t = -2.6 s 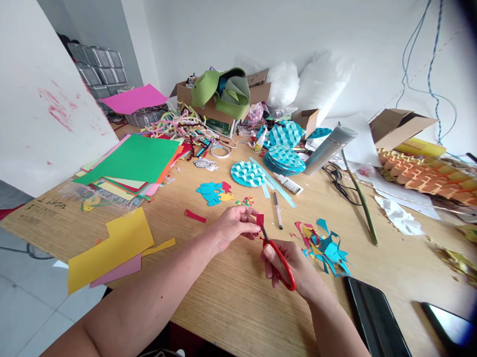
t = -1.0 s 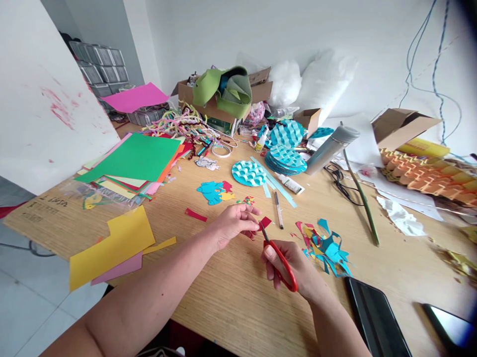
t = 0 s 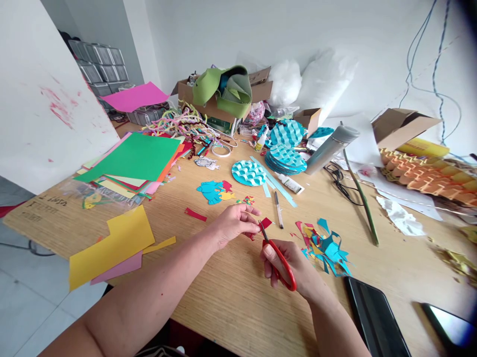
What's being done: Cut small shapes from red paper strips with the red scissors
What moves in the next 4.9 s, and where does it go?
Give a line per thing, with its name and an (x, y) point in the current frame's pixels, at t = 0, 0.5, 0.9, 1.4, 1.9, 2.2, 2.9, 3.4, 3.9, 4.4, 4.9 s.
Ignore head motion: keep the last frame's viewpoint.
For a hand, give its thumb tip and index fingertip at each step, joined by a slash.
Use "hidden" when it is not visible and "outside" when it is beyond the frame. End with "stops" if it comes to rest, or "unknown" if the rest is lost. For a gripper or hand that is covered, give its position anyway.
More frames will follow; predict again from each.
small red paper piece: (265, 223) (266, 224) (267, 226) (266, 228) (267, 228) (267, 230) (268, 230) (268, 232) (267, 231) (265, 228) (263, 227)

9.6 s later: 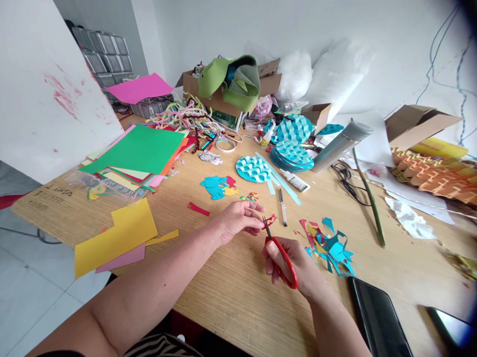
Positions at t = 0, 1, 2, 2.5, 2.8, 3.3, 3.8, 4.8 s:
red-handled scissors: (278, 253) (279, 253) (279, 254) (279, 254) (279, 254) (279, 254) (279, 254) (293, 241)
small red paper piece: (271, 220) (271, 221) (270, 223) (270, 223) (270, 223) (270, 223) (270, 223) (280, 216)
left hand: (267, 226)/(265, 212) (267, 227)/(265, 212) (267, 227)/(265, 213) (266, 225)/(265, 212) (267, 227)/(265, 212) (266, 227)/(265, 212) (266, 227)/(265, 212) (248, 215)/(247, 203)
right hand: (258, 245)/(269, 262) (258, 246)/(270, 264) (260, 247)/(270, 264) (259, 247)/(270, 264) (259, 246)/(270, 264) (259, 248)/(270, 264) (259, 247)/(271, 264) (276, 230)/(279, 249)

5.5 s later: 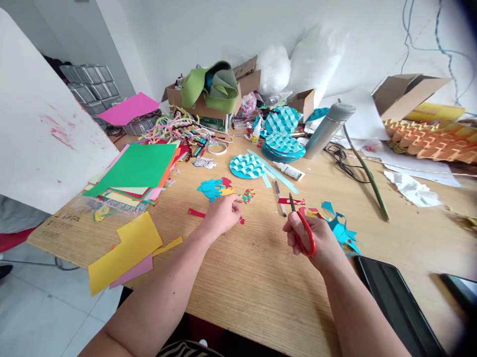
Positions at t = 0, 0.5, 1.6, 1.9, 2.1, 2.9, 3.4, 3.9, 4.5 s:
red-handled scissors: (300, 226) (286, 242) (294, 230) (291, 237) (294, 242) (292, 246) (296, 231) (264, 234) (274, 237)
small red paper piece: (287, 201) (266, 215) (270, 213) (263, 210) (265, 215) (270, 218) (263, 218) (247, 199) (248, 201)
left hand: (240, 213)/(244, 204) (267, 218)/(264, 217) (272, 222)/(266, 221) (267, 215)/(261, 216) (268, 216)/(262, 217) (271, 222)/(268, 222) (267, 216)/(262, 216) (250, 197)/(245, 198) (251, 200)/(248, 200)
right hand: (285, 212)/(285, 233) (271, 235)/(272, 253) (268, 223)/(272, 217) (270, 230)/(278, 244) (272, 236)/(284, 256) (269, 243)/(288, 257) (276, 225)/(292, 241) (267, 233)/(261, 232) (278, 233)/(273, 234)

